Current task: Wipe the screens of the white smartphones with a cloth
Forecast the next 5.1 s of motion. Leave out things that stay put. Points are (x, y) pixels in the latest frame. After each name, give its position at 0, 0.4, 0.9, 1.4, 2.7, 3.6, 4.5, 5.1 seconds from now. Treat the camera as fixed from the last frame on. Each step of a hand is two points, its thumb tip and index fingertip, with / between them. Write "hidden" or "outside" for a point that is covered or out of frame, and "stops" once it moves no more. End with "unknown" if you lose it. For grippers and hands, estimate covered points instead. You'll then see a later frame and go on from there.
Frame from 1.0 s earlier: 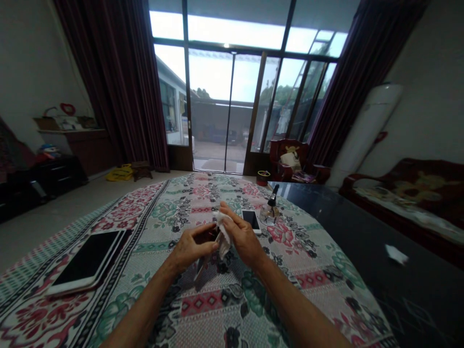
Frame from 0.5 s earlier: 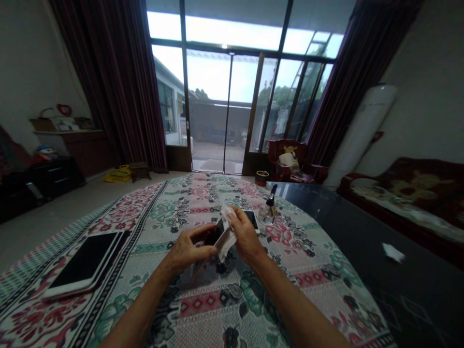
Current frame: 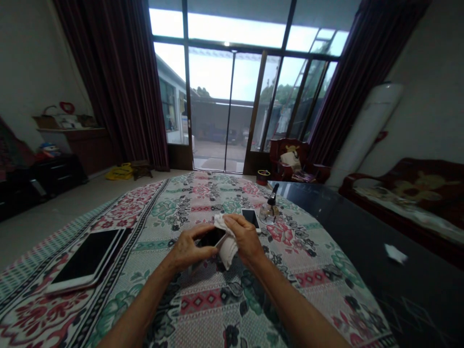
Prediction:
white cloth: (228, 244) (233, 242) (234, 244) (234, 245) (213, 235) (209, 246) (213, 247) (221, 250)
white smartphone: (211, 238) (217, 246) (213, 228) (209, 230) hidden (215, 257) (216, 256) (215, 253)
left hand: (215, 249)/(220, 228) (215, 256)/(222, 233) (207, 238)/(198, 214) (188, 224)/(187, 221) unknown

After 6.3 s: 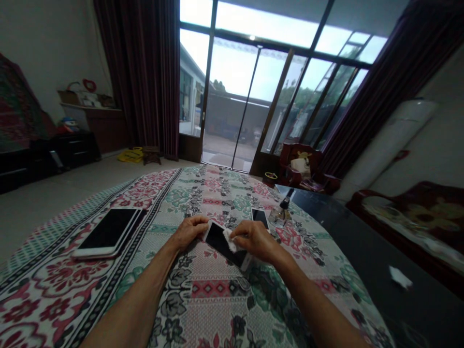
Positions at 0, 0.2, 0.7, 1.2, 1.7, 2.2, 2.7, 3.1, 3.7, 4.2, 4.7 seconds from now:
white cloth: (231, 241) (217, 231) (263, 255) (275, 295) stops
white smartphone: (227, 246) (228, 246) (224, 236) (217, 223) (221, 225) (228, 222) (257, 212) (260, 215) stops
left hand: (211, 227)/(211, 227) (211, 228)/(211, 227) (206, 225)/(207, 223) (201, 218)/(200, 215) (204, 221)/(205, 216) (215, 217)/(212, 215) (248, 214)/(246, 212) (253, 220)/(253, 220) (256, 227)/(257, 230) (256, 230)/(258, 234) (207, 227)/(211, 228)
right hand: (239, 240)/(229, 240) (222, 229)/(215, 229) (258, 240)/(251, 243) (223, 256)/(222, 268) (216, 239)/(214, 246) (224, 233)/(222, 237) (259, 222)/(262, 225) (263, 229)/(264, 227) (270, 235)/(267, 232) (273, 237)/(269, 235) (267, 228)/(260, 232)

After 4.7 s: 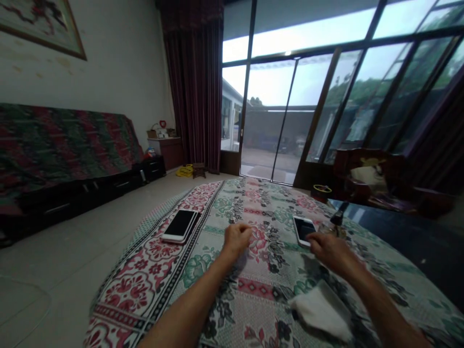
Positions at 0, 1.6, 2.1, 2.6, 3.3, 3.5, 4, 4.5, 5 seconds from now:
white cloth: (323, 310) (323, 310) (303, 308) (305, 310) (248, 246) (246, 248) (275, 242) (263, 240) (249, 245)
white smartphone: (179, 224) (240, 238) (267, 253) (266, 250) (266, 249) (268, 251) (264, 252) (262, 252) (269, 251)
left hand: (249, 232)/(252, 233) (235, 254)/(232, 233) (250, 265)/(255, 234) (245, 257)/(250, 234) (248, 264)/(250, 240) stops
right hand: (311, 241)/(304, 245) (252, 255)/(246, 245) (301, 315)/(285, 286) (305, 320)/(292, 302) (255, 253)/(250, 242) (252, 260)/(245, 253) (277, 244)/(274, 245) (268, 244)/(264, 246) (251, 248)/(250, 249)

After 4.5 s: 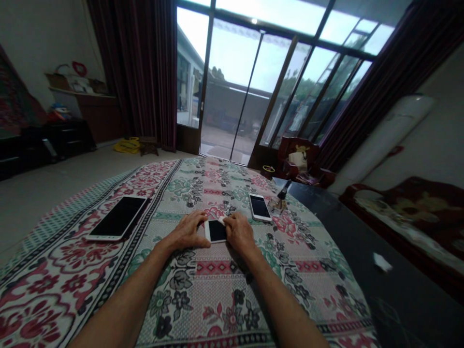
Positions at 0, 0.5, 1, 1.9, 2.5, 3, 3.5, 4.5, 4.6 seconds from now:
white cloth: (223, 220) (209, 227) (225, 223) (234, 220) (230, 210) (217, 221) (226, 210) (216, 215) (216, 226)
white smartphone: (221, 230) (228, 228) (222, 230) (222, 231) (220, 222) (222, 218) (222, 221) (221, 220) (223, 217)
left hand: (207, 246)/(209, 221) (207, 246)/(208, 221) (208, 245)/(208, 222) (208, 245)/(208, 223) (218, 241)/(206, 225) (219, 236)/(209, 230) (218, 235)/(210, 231) (212, 233)/(209, 229) (212, 233)/(209, 229)
right hand: (228, 223)/(224, 225) (211, 230)/(210, 231) (231, 229)/(225, 222) (235, 223)/(233, 225) (233, 213)/(230, 214) (221, 225)/(219, 228) (231, 211)/(227, 211) (221, 216)/(219, 220) (221, 228)/(218, 231)

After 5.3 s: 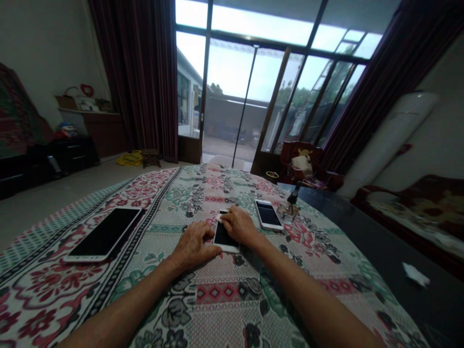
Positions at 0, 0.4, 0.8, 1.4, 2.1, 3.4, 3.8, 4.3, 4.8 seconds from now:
white cloth: (220, 218) (221, 222) (225, 214) (222, 221) (222, 230) (221, 216) (219, 227) (222, 216) (224, 211)
right hand: (224, 220)/(224, 225) (226, 224)/(226, 229) (227, 217)/(227, 222) (228, 222)/(227, 226) (229, 231)/(226, 235) (226, 216)/(223, 221) (225, 226)/(221, 230) (227, 218)/(225, 223) (227, 213)/(222, 215)

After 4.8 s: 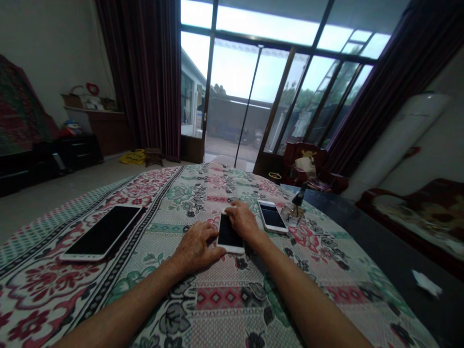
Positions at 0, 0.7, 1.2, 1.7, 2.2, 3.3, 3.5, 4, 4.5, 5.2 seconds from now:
white cloth: (226, 212) (223, 212) (223, 215) (220, 215) (223, 220) (225, 220) (228, 212) (229, 224) (231, 213) (235, 212)
left hand: (222, 249)/(219, 241) (216, 254)/(211, 244) (214, 237)/(217, 235) stops
right hand: (229, 214)/(224, 215) (230, 215)/(224, 214) (226, 216)/(223, 218) (226, 214)/(224, 219) (228, 219)/(227, 225) (230, 220)/(229, 225) (230, 211)/(228, 215) (233, 224)/(231, 229) (234, 212)/(231, 216) (236, 212)/(234, 213)

